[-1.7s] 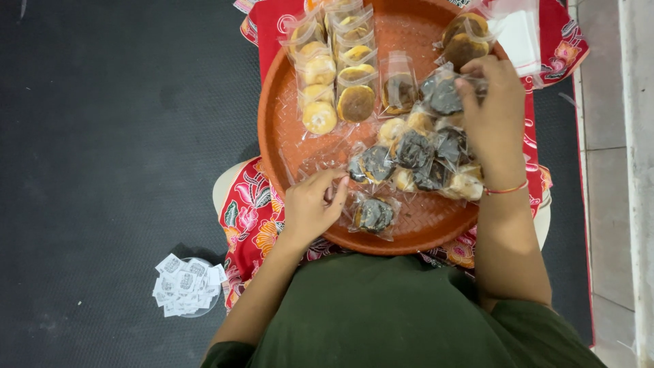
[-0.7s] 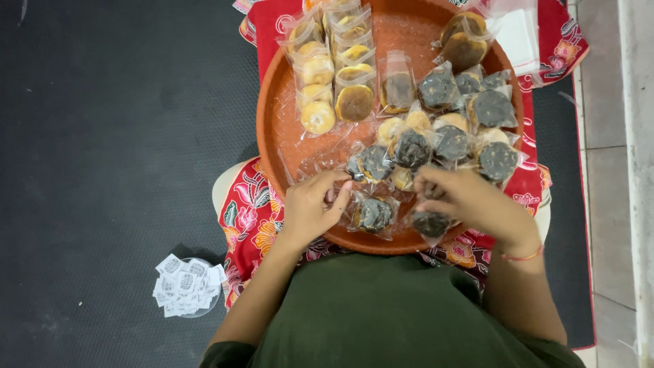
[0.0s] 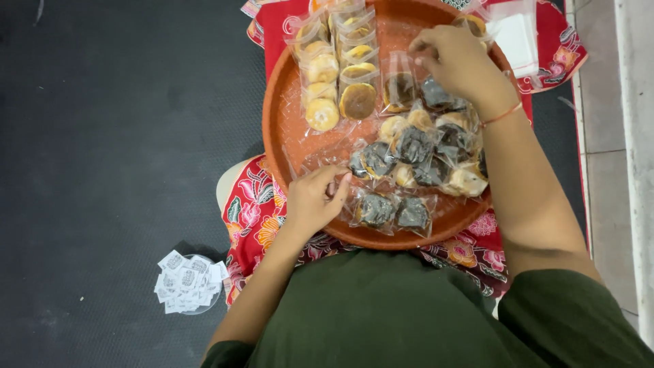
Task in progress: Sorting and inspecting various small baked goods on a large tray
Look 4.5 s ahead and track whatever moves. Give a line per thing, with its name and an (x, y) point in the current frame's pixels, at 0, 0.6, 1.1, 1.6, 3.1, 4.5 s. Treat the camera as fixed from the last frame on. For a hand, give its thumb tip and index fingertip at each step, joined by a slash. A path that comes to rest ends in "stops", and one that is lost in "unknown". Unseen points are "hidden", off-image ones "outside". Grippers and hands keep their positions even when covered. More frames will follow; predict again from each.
wrapped chocolate donut: (437, 93) (427, 94) (394, 18) (394, 43) stops
wrapped chocolate donut: (462, 89) (462, 89) (462, 89) (462, 89) (417, 34) hidden
wrapped chocolate pastry: (493, 110) (493, 110) (493, 110) (493, 110) hidden (397, 20)
right hand: (424, 58)/(414, 52) (440, 113)/(431, 81) (397, 45)/(391, 13) (454, 75)/(445, 64) (435, 19)/outside (389, 33)/(406, 11)

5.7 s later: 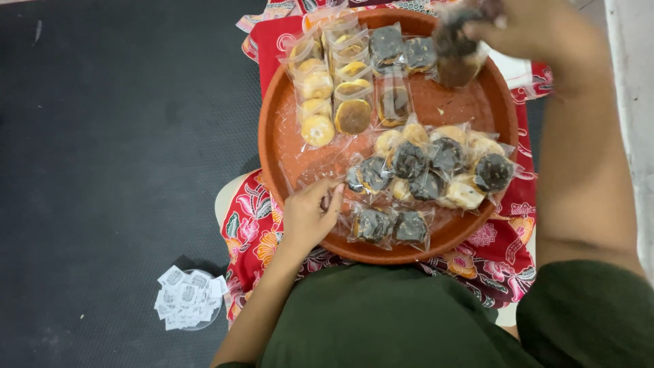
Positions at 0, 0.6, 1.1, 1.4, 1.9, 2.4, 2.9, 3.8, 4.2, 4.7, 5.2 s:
wrapped chocolate pastry: (456, 33) (413, 36) (424, 38) stops
wrapped brown pancake: (393, 104) (393, 104) (385, 106) (339, 190) (334, 194) (337, 193) stops
wrapped chocolate donut: (409, 159) (409, 159) (409, 159) (409, 159) (412, 166) (397, 89) (388, 98) stops
wrapped chocolate donut: (446, 154) (446, 154) (446, 154) (446, 154) (446, 154) (446, 154) (446, 154) (433, 101) (422, 94) (430, 98) (430, 98)
wrapped chocolate pastry: (493, 172) (493, 172) (493, 172) (493, 172) (493, 172) (493, 172) (493, 172) (493, 172) (493, 172) (486, 177) (399, 89)
left hand: (338, 189)/(339, 187) (338, 187)/(339, 181) (346, 193)/(336, 171) (361, 211)/(336, 168) (357, 206)/(345, 188) (351, 201)/(343, 178) stops
right hand: (477, 34)/(473, 18) (423, 27)/(420, 19) (387, 104)/(391, 102) (347, 198)/(341, 195) (412, 184)/(414, 143) (401, 88)/(416, 70) (404, 103)/(413, 96) (431, 120)/(429, 84) (439, 109)/(412, 83) (489, 198)/(470, 137) (422, 106)/(379, 60)

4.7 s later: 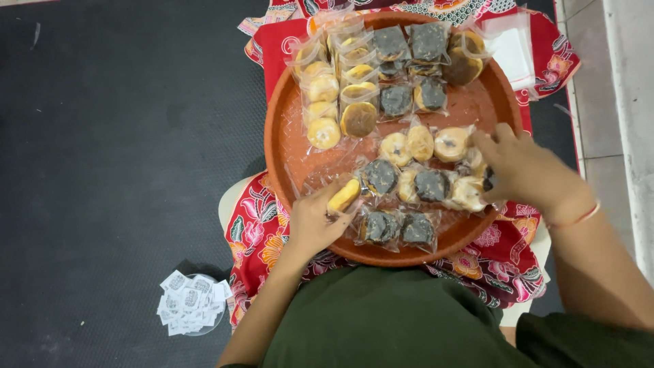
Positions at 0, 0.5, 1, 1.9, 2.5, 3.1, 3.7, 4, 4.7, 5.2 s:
wrapped brown pancake: (344, 195) (344, 191) (347, 194) (344, 194) (344, 191) (341, 189) (337, 188) (339, 188) (332, 184) (333, 181)
wrapped chocolate pastry: (492, 178) (404, 89) (400, 83) stops
wrapped chocolate pastry: (381, 176) (381, 176) (381, 176) (443, 76) stops
wrapped chocolate pastry: (431, 186) (431, 186) (431, 186) (431, 186) (431, 186) (425, 183) (433, 28) (386, 31) (396, 37) (396, 37)
wrapped chocolate donut: (364, 181) (364, 181) (364, 181) (364, 181) (364, 181) (364, 181) (364, 181) (364, 181) (380, 156) (419, 133)
left hand: (357, 202)/(348, 176) (355, 201)/(348, 174) (358, 208)/(350, 183) (354, 204)/(349, 174) (357, 201)/(349, 185) (359, 203)/(347, 187) (353, 198)/(344, 183) (354, 198)/(344, 185) (350, 193)/(337, 193) (352, 193)/(336, 193)
right hand: (492, 198)/(474, 138) (426, 107)/(384, 60) (389, 180)/(378, 142) (457, 84)/(467, 74) (487, 94)/(493, 89) (421, 196)/(426, 149) (408, 50)/(426, 16) (376, 37)/(398, 17) (378, 173)/(374, 150) (410, 143)/(413, 126)

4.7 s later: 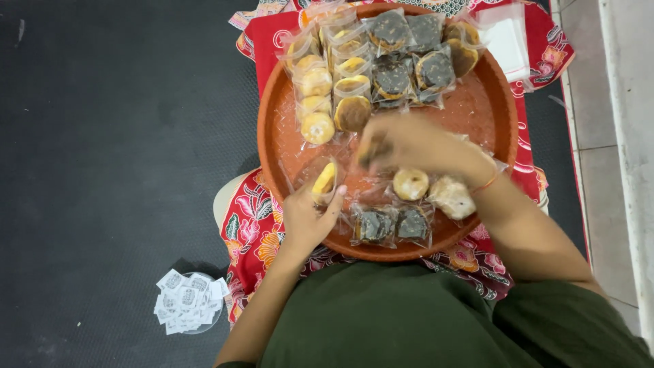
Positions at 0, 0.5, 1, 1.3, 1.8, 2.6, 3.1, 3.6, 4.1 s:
wrapped chocolate pastry: (435, 68) (435, 68) (452, 101) (459, 114) (436, 65) (424, 75) stops
wrapped chocolate donut: (372, 152) (412, 128) (468, 99) (404, 132) (404, 132) (411, 133) (467, 102) (453, 101) (453, 101)
wrapped chocolate pastry: (375, 224) (375, 224) (375, 224) (375, 224) (375, 224) (375, 224) (375, 224) (411, 187) (477, 93)
right hand: (371, 169)/(367, 146) (404, 138)/(407, 120) (461, 102)/(456, 96) (461, 109)/(462, 94) (452, 84)/(447, 54) (402, 153)/(416, 116) (443, 126)/(459, 114) (410, 201)/(412, 178) (467, 111)/(479, 95)

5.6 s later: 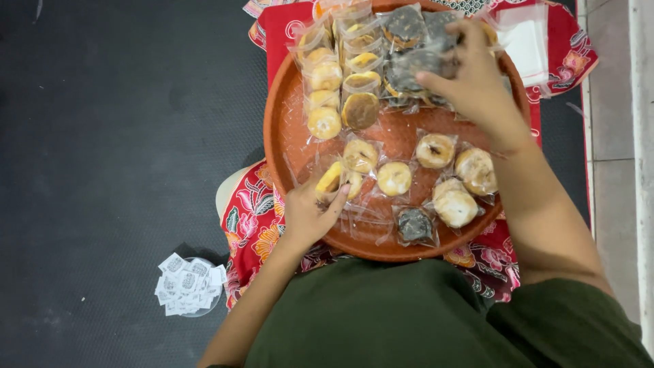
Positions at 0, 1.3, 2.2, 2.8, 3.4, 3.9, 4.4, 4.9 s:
wrapped chocolate donut: (414, 225) (413, 224) (402, 128) stops
wrapped sugar donut: (434, 150) (434, 150) (434, 150) (434, 150) (438, 139) (432, 135) stops
wrapped sugar donut: (448, 191) (448, 191) (448, 191) (448, 191) (448, 191) (448, 191) (453, 198) (495, 144)
wrapped sugar donut: (477, 171) (477, 171) (473, 167) (479, 146) (451, 133) stops
wrapped sugar donut: hidden hidden hidden hidden (498, 144) (480, 148) stops
right hand: (425, 77)/(450, 28) (419, 238)/(400, 206) (472, 193)/(472, 148) (483, 169)/(484, 126) (441, 158)/(442, 111) (442, 162)/(460, 141) (447, 200)/(460, 176) (499, 164)/(503, 136)

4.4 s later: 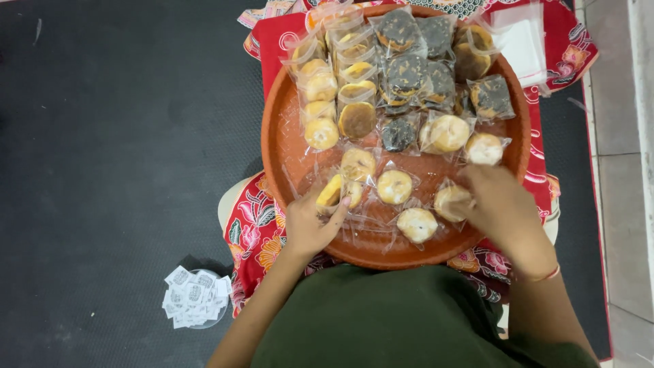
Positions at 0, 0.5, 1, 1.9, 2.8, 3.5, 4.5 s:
wrapped sugar donut: (393, 187) (393, 187) (393, 187) (393, 187) (463, 192) (461, 195) (467, 205)
wrapped sugar donut: (417, 225) (417, 225) (417, 225) (464, 196) hidden hidden (452, 211)
wrapped sugar donut: (452, 202) (494, 147) stops
left hand: (345, 200)/(332, 179) (341, 198)/(329, 193) (340, 204)/(324, 188) (342, 200)/(325, 200) (343, 202)/(330, 203) stops
right hand: (447, 202)/(460, 178) (499, 166)/(503, 137) (447, 208)/(431, 190) (459, 192)/(475, 179) (440, 212)/(451, 193) (450, 208)/(457, 192) (471, 196)/(471, 178)

